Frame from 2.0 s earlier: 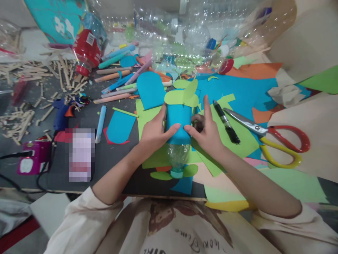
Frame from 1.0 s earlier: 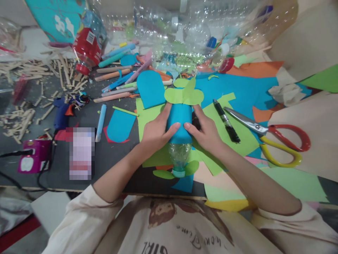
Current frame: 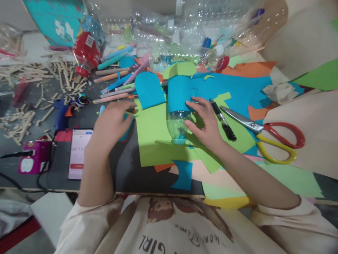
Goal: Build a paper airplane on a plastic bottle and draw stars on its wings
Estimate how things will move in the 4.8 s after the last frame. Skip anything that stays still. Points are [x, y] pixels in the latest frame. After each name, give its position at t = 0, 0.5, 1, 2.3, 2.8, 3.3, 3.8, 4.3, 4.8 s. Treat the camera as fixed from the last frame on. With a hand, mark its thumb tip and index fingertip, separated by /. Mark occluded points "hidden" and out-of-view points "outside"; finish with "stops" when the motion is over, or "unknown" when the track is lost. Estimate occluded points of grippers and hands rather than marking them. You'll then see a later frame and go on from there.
rounded blue paper wing: [127, 127] [120, 128] [209, 134] [227, 111] [219, 105] [217, 105] [218, 105] [217, 105] [216, 106]
dark blue hot glue gun: [64, 110] [64, 110] [64, 110] [27, 90] [137, 95] [152, 113] stops
left hand: [133, 114]/[140, 109] [119, 113]/[117, 112] [192, 131]/[199, 133] [42, 93]/[37, 89] [145, 115]/[129, 102] [152, 125]/[143, 119] stops
right hand: [184, 122]/[182, 104] [204, 110]/[196, 103] [231, 136]/[197, 151] [208, 111]/[205, 129] [201, 113]/[198, 129] [201, 112]/[198, 129] [201, 113]/[198, 129] [200, 114]/[197, 130] [198, 115]/[196, 133]

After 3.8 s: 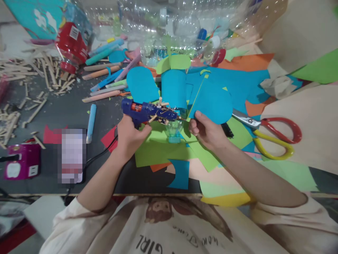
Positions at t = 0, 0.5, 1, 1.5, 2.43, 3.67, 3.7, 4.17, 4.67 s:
rounded blue paper wing: [213, 102] [212, 101] [211, 103] [209, 105] [206, 110] [203, 112] stops
dark blue hot glue gun: [145, 111] [145, 112] [144, 111] [142, 110] [138, 106] [132, 102] [132, 102] [129, 102] [132, 103]
left hand: [145, 124]/[137, 118] [145, 125]/[137, 119] [144, 124]/[137, 117] [142, 123]/[136, 114] [142, 121]/[133, 112] [137, 117]/[129, 103] [137, 116]/[128, 103] [136, 115]/[122, 98] unknown
right hand: [196, 110]/[193, 127] [195, 111]/[193, 128] [193, 113]/[192, 131] [191, 116]/[191, 133] [187, 119]/[196, 137] [186, 124]/[197, 139] stops

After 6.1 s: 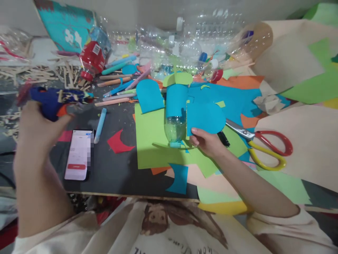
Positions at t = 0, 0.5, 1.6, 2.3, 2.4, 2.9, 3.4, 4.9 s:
plastic bottle airplane with blue wrap and green tail: [176, 111] [176, 111] [172, 126] [174, 126] stops
rounded blue paper wing: [205, 119] [205, 118] [206, 121] [212, 116] [212, 116] [209, 115] stops
dark blue hot glue gun: [54, 99] [66, 109] [66, 115] stops
left hand: [76, 113]/[59, 113] [85, 88]/[89, 93] [169, 132]/[172, 116] [170, 133]/[174, 115] stops
right hand: [189, 127]/[198, 142] [189, 128]/[196, 142] [190, 130]/[181, 121] [196, 124]/[206, 133] [194, 124]/[205, 132] [191, 123]/[191, 113] [190, 123]/[190, 111] [187, 134]/[181, 122]

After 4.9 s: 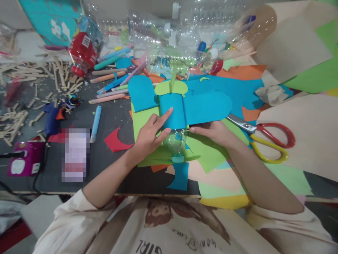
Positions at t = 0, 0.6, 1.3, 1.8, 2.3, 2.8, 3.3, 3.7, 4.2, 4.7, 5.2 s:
right hand: [186, 129]/[180, 117] [186, 129]/[178, 118] [185, 130]/[181, 126] [184, 129]/[180, 125] [182, 130]/[187, 133] [182, 129]/[183, 131] [181, 129]/[185, 132] [180, 129]/[184, 131] [181, 131]/[195, 133] [183, 130]/[195, 134] [182, 128]/[190, 133]

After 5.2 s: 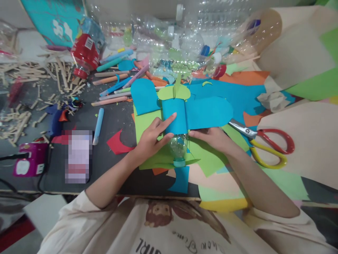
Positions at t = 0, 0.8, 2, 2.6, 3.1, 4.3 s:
plastic bottle airplane with blue wrap and green tail: [175, 126] [175, 109] stops
rounded blue paper wing: [209, 113] [194, 93] stops
rounded blue paper wing: [145, 96] [145, 96] [198, 136] [219, 120] [217, 120] [214, 113]
dark blue hot glue gun: [59, 116] [59, 116] [59, 116] [55, 112] hidden [150, 114]
left hand: [172, 136]/[177, 112] [151, 115]/[150, 105] [177, 149]/[178, 149] [75, 109]/[58, 106] unknown
right hand: [184, 132]/[192, 137] [199, 135]/[210, 149] [184, 152]/[175, 143] [200, 123]/[201, 144] [196, 125]/[197, 142] [195, 123]/[198, 140]

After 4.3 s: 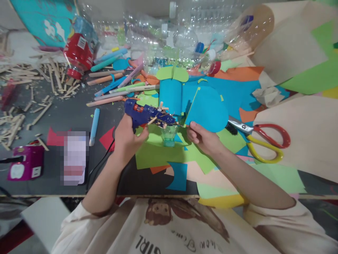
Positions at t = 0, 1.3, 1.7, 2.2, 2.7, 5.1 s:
rounded blue paper wing: [208, 110] [204, 112] [203, 112] [202, 112] [201, 112] [195, 115]
dark blue hot glue gun: [146, 114] [144, 113] [143, 112] [141, 110] [139, 109] [49, 116]
left hand: [143, 127]/[137, 114] [142, 125]/[136, 115] [141, 124]/[135, 112] [140, 123]/[135, 111] [138, 122]/[135, 111] [75, 118]/[51, 124]
right hand: [191, 121]/[194, 138] [187, 126]/[194, 143] [186, 128]/[194, 144] [185, 131]/[194, 145] [181, 133]/[194, 146] [184, 138]/[203, 142]

